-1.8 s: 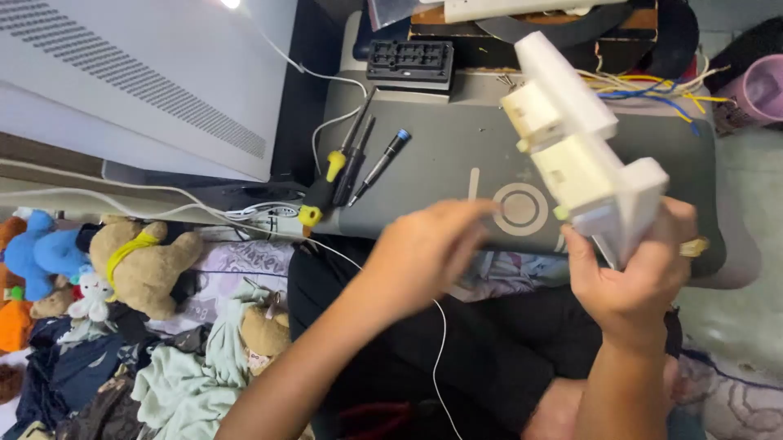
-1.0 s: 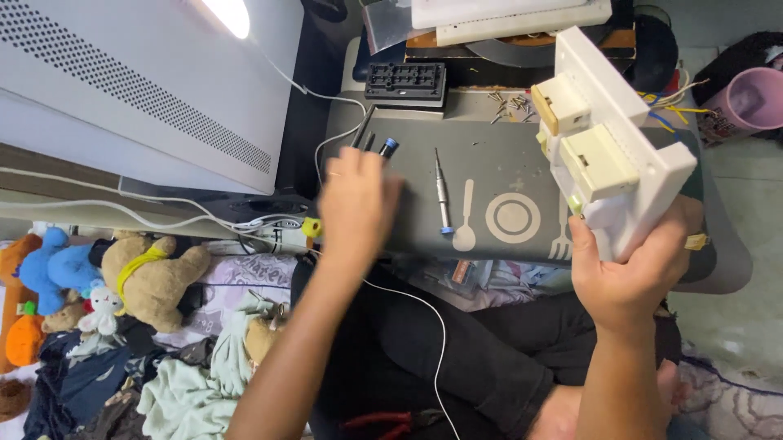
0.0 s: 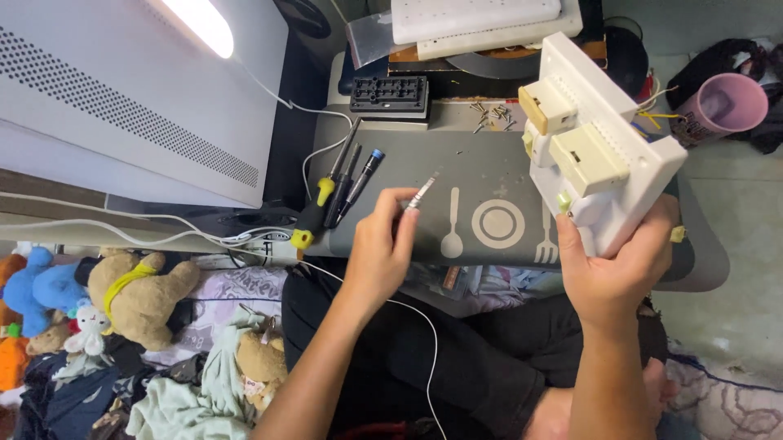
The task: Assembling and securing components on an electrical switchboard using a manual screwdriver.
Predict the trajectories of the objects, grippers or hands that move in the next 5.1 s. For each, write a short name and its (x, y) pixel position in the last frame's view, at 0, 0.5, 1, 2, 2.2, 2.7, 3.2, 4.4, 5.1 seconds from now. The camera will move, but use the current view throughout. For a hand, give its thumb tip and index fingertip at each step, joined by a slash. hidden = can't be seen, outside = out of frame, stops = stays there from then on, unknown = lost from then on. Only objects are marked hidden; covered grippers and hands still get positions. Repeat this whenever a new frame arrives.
white electrical switchboard: (599, 147) (615, 139) (605, 144) (586, 152) (576, 156) (573, 157) (600, 155) (591, 149) (574, 152)
small silver precision screwdriver: (414, 204) (511, 239) (525, 235) (527, 235) (519, 244) (517, 244) (557, 253) (531, 242) (523, 248)
left hand: (412, 212)/(418, 200) (512, 246)/(525, 233) (521, 242)/(535, 232) (474, 251)/(526, 223) (510, 246)/(543, 247) (511, 257)/(533, 224) (515, 278)/(542, 249) (525, 255)/(530, 241) (521, 260)/(542, 238)
right hand: (562, 216)/(638, 199) (574, 214)/(633, 207) (570, 217)/(627, 216) (559, 225)/(618, 214) (555, 224)/(612, 213) (556, 228)/(613, 206) (578, 236)/(630, 187) (564, 227)/(624, 196) (555, 228)/(613, 201)

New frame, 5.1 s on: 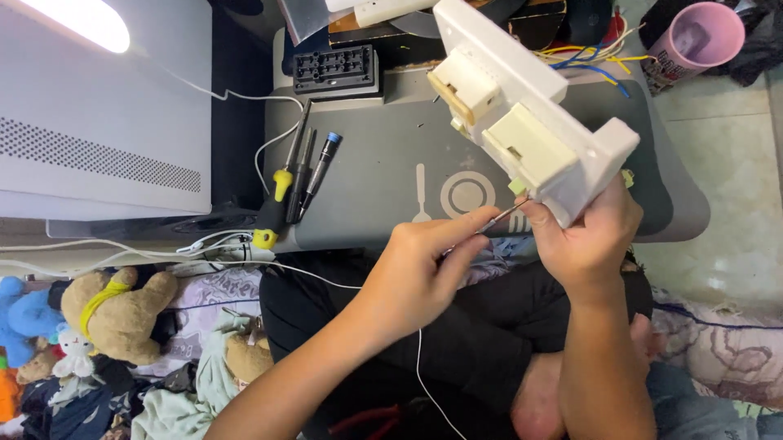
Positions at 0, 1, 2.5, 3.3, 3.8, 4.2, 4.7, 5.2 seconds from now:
white electrical switchboard: (533, 112) (521, 122) (524, 119) (530, 118) (527, 119) stops
left hand: (482, 241)/(503, 214) (471, 230)/(509, 227) (470, 235)/(481, 212) (482, 240)/(489, 196) (435, 230)/(485, 200) (477, 234)/(505, 222) (463, 225)/(499, 224) (468, 226)/(505, 230)
right hand: (521, 198)/(580, 162) (519, 198)/(574, 190) (516, 199)/(577, 188) (519, 197)/(583, 187) (518, 197)/(576, 187) (520, 196)/(575, 178) (518, 198)/(574, 187) (520, 197)/(578, 182)

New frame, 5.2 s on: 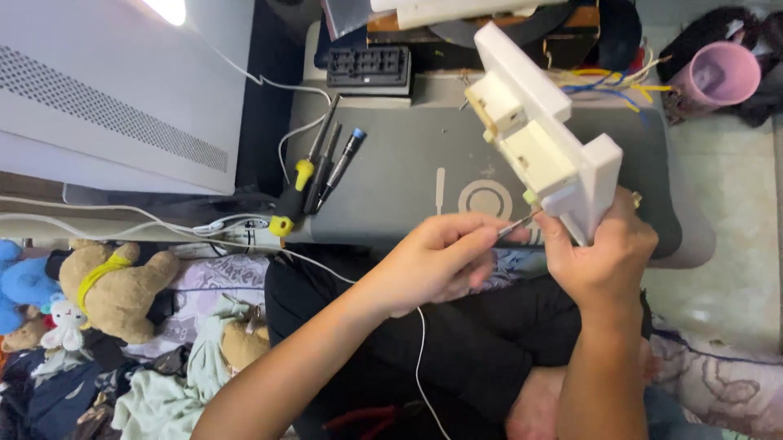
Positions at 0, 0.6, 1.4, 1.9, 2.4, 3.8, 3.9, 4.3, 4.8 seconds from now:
white electrical switchboard: (548, 134) (526, 145) (557, 131) (537, 137) (540, 136) (534, 137) stops
small silver precision screwdriver: (502, 232) (481, 244) (507, 227) (495, 231) (494, 231) (495, 236) (496, 234) (513, 218) (506, 221)
left hand: (495, 231)/(528, 238) (480, 232)/(514, 233) (498, 228)/(524, 223) (485, 225)/(517, 225) (486, 226)/(516, 214) (485, 237)/(508, 235) (486, 235)/(508, 233) (473, 238)/(510, 210) (492, 234)/(507, 221)
right hand: (539, 210)/(597, 200) (530, 212)/(577, 194) (540, 207)/(599, 194) (535, 211)/(587, 197) (534, 210)/(587, 196) (538, 205)/(585, 186) (533, 206)/(584, 186) (534, 206)/(585, 185) (530, 207)/(579, 190)

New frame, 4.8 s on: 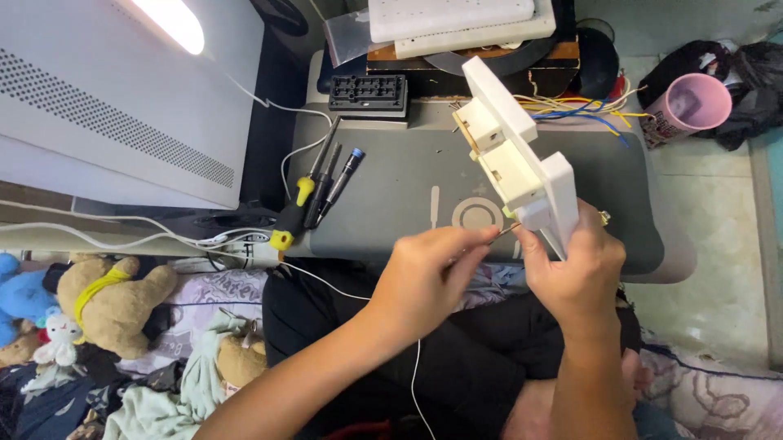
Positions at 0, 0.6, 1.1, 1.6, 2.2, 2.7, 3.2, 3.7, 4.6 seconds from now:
white electrical switchboard: (520, 155) (533, 152) (541, 154) (544, 153) (556, 149) (543, 152) (553, 152) (536, 153) (547, 152)
small silver precision screwdriver: (497, 235) (498, 240) (502, 240) (510, 234) (521, 228) (514, 230) (504, 237) (499, 240) (516, 229)
left hand: (484, 247)/(498, 234) (493, 243)/(513, 237) (493, 242)/(516, 245) (497, 251)/(515, 224) (480, 244)/(513, 223) (479, 249)/(506, 225) (496, 240)/(519, 233) (490, 241)/(512, 236) (470, 248)/(507, 225)
right hand: (520, 222)/(566, 207) (530, 223)/(577, 204) (528, 222)/(585, 211) (531, 224)/(588, 208) (533, 222)/(596, 215) (530, 223)/(586, 210) (533, 221)/(596, 210) (528, 223)/(583, 211) (533, 224)/(590, 216)

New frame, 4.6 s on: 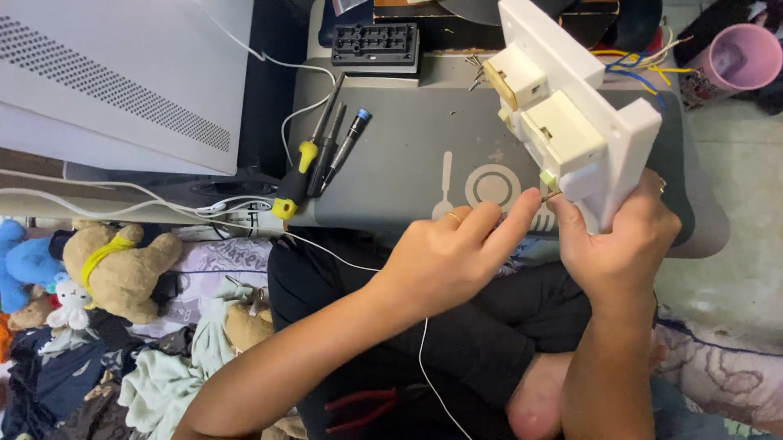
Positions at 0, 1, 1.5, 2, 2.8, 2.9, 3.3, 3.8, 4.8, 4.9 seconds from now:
white electrical switchboard: (575, 115) (566, 115) (594, 115) (584, 129) (564, 136) (562, 136) (553, 127) (549, 125) (507, 152) (515, 147)
small silver precision screwdriver: (538, 202) (516, 213) (517, 214) (478, 233) (503, 221) (501, 220) (485, 215) (498, 202) (463, 226) (474, 219)
left hand: (486, 222)/(529, 197) (508, 212)/(524, 214) (522, 228)/(539, 201) (475, 246)/(492, 222) (499, 235)/(515, 204) (498, 236)/(513, 205) (476, 223)/(506, 224) (494, 257)/(492, 194) (458, 233)/(489, 227) (463, 232)/(489, 206)
right hand: (554, 195)/(619, 187) (548, 193)/(615, 184) (569, 192)/(633, 173) (603, 207)/(624, 148) (581, 211)/(606, 138) (579, 214)/(605, 137) (545, 223)/(593, 188) (538, 226)/(601, 188) (512, 232)/(545, 201) (519, 229)/(559, 202)

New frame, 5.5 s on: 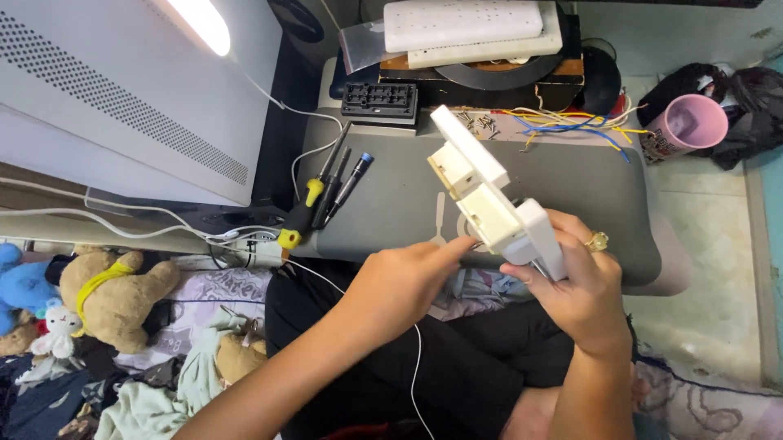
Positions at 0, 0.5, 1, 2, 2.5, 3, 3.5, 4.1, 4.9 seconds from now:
white electrical switchboard: (495, 193) (496, 196) (492, 198) (502, 194) (503, 195) (501, 196) (512, 190) (517, 189) (504, 195)
small silver precision screwdriver: (472, 247) (456, 258) (458, 258) (466, 259) stops
left hand: (448, 265)/(476, 235) (457, 266)/(477, 245) (456, 262)/(481, 252) (461, 255)/(495, 256) (466, 258)/(500, 264) (462, 257)/(494, 259) (466, 251)/(497, 252) (478, 269)/(497, 240) (462, 257)/(494, 257)
right hand: (501, 261)/(534, 236) (505, 261)/(540, 236) (508, 269)/(538, 228) (515, 264)/(553, 225) (517, 267)/(556, 231) (516, 269)/(560, 229) (523, 265)/(575, 210) (522, 266)/(580, 208) (516, 270)/(565, 216)

